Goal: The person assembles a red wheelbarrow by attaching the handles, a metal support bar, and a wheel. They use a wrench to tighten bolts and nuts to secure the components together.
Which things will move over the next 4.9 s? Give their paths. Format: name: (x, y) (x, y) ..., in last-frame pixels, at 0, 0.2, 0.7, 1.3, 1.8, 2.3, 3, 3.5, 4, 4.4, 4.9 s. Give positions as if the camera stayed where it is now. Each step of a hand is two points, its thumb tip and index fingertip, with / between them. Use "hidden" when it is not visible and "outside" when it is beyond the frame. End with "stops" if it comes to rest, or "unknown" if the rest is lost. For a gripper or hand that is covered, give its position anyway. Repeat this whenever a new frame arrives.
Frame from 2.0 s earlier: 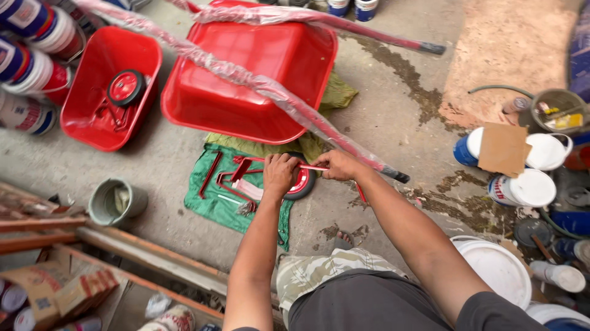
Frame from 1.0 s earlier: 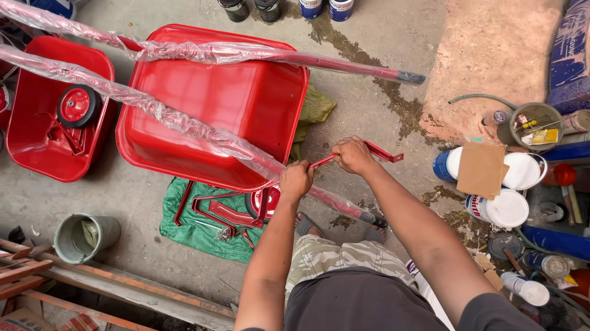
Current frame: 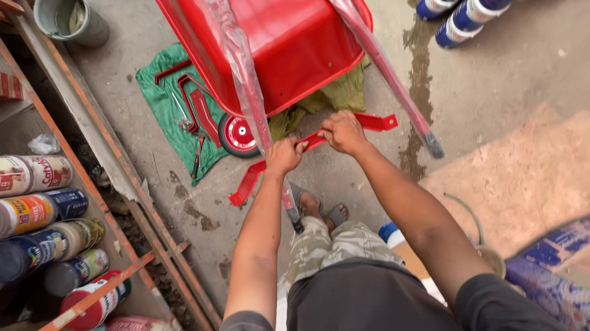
red bent metal support bar: (312, 141) (316, 131) (323, 105) (310, 91) (295, 62) (285, 24) (284, 22) (284, 23) (276, 19) (276, 12) (276, 12)
left hand: (305, 149)/(298, 155) (309, 133)/(303, 142) (321, 96)/(317, 103) (303, 86)/(300, 87) (280, 58)/(279, 56) (267, 1)/outside outside outside outside (242, 63)/(235, 59) (255, 258)/(247, 261)
right hand: (317, 137)/(324, 135) (322, 122)/(326, 120) (336, 82)/(335, 80) (322, 68)/(322, 63) (305, 38)/(305, 32) outside outside outside outside (249, 51)/(240, 39) (249, 249)/(237, 249)

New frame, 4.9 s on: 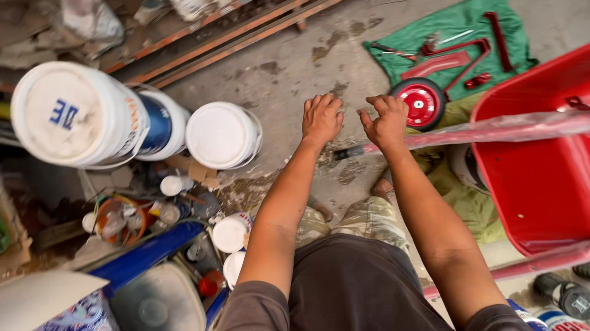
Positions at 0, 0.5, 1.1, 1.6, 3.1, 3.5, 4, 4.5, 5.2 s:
clear plastic bag of bolts and nuts: (431, 41) (431, 41) (431, 41) (431, 41) (436, 46) (447, 43) (444, 41) (441, 47) (443, 49)
left hand: (342, 120)/(341, 112) (276, 97)/(273, 88) outside outside (447, 31)/(444, 34) (450, 31)/(453, 27) (447, 27)/(450, 26) (438, 39)/(446, 38) (440, 33)/(444, 35)
right hand: (361, 117)/(367, 104) (293, 87)/(297, 74) outside outside (441, 36)/(440, 38) (450, 32)/(448, 37) (445, 29)/(442, 29) (440, 32)/(440, 39) (443, 39)/(443, 45)

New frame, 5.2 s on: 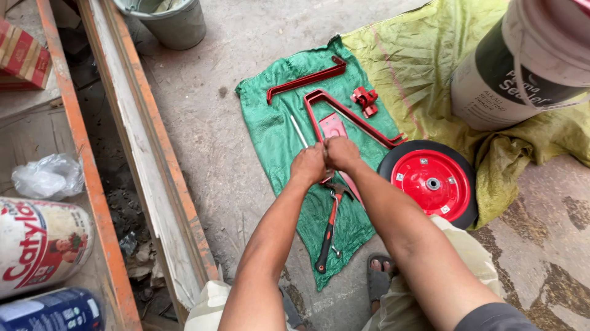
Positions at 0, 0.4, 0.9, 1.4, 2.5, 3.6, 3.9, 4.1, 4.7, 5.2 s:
clear plastic bag of bolts and nuts: (325, 156) (323, 161) (316, 159) (317, 173) (315, 184) (313, 186) stops
left hand: (322, 168)/(321, 160) (323, 174)/(320, 162) (309, 158)/(309, 151) (303, 176)/(303, 173) (313, 191)/(315, 181) (314, 195)/(318, 188) (313, 197)/(315, 187) (312, 200)/(314, 189) (311, 205)/(319, 191) (314, 198)/(317, 190)
right hand: (325, 160)/(329, 158) (325, 160)/(326, 159) (320, 166)/(320, 165) (330, 171)/(327, 168) (322, 179)/(317, 181) (319, 187)/(319, 189) (320, 185)/(317, 189) (323, 188)/(320, 190) (321, 190)/(318, 191) (316, 188)/(320, 189)

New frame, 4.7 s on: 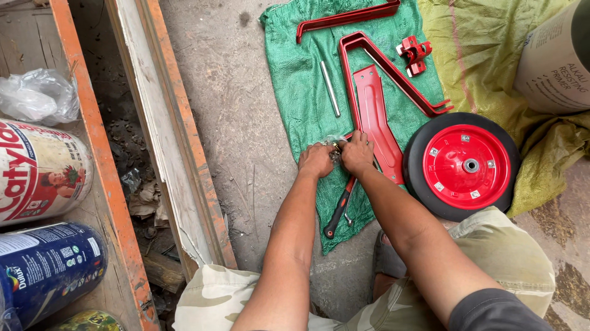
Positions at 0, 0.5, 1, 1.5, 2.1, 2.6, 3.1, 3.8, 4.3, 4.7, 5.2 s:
handful of brass-colored bolts with nuts: hidden (340, 140) (339, 130) stops
left hand: (330, 166)/(339, 152) (335, 159)/(338, 151) (343, 133)/(340, 125) (333, 120)/(330, 118) (338, 121)/(337, 124) (339, 118)/(339, 120) (340, 118)/(337, 118) (341, 124)/(337, 117) (337, 123)/(336, 121) stops
right hand: (341, 150)/(337, 151) (337, 148)/(341, 149) (336, 144)/(338, 141) (341, 116)/(343, 129) (338, 115)/(343, 128) (338, 125)/(345, 112) (338, 121)/(344, 124) (344, 124)/(347, 113) (339, 121)/(342, 116) (338, 119)/(341, 110) (337, 127)/(339, 118)

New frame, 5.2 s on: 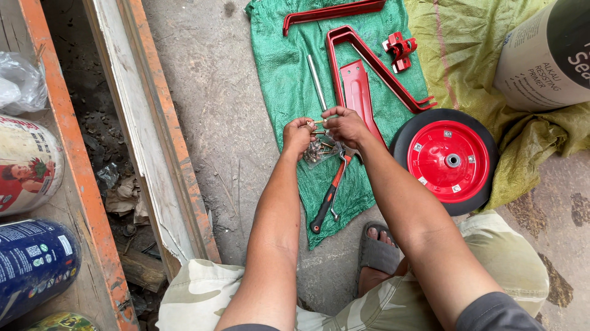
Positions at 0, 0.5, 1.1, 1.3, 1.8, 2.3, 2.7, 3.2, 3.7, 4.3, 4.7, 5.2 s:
left hand: (317, 120)/(317, 119) (317, 122)/(317, 121) (317, 123)/(317, 121) (317, 122)/(317, 121) (310, 119)/(308, 118) (311, 111)/(308, 110) (312, 109)/(308, 110) (313, 109)/(307, 108) (316, 110)/(310, 108) (316, 109)/(311, 108) (314, 109)/(310, 109) (309, 109)/(308, 115)
right hand: (317, 124)/(319, 116) (316, 114)/(322, 122) (318, 115)/(320, 122) (319, 124)/(320, 114) (315, 117)/(322, 123) (312, 122)/(318, 127) (316, 123)/(317, 115) (313, 118)/(319, 126) (311, 120)/(314, 117) (311, 114)/(318, 121) (308, 123)/(314, 125) (320, 118)/(332, 115)

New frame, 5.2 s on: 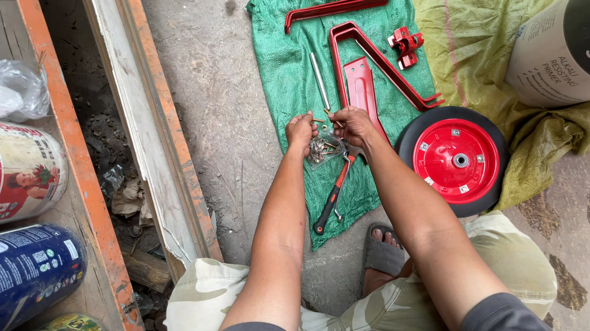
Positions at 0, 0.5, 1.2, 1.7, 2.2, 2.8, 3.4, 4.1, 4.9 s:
handful of brass-colored bolts with nuts: (319, 120) (313, 122) (303, 126) (303, 117) (345, 78) hidden hidden hidden hidden
left hand: (314, 109)/(312, 115) (309, 114)/(306, 113) (298, 117)/(296, 118) (295, 105)/(303, 114) (353, 44)/(358, 44) unknown
right hand: (325, 118)/(337, 116) (318, 117)/(316, 113) (315, 129)/(314, 130) (306, 110)/(307, 114) (338, 61)/(341, 68) unknown

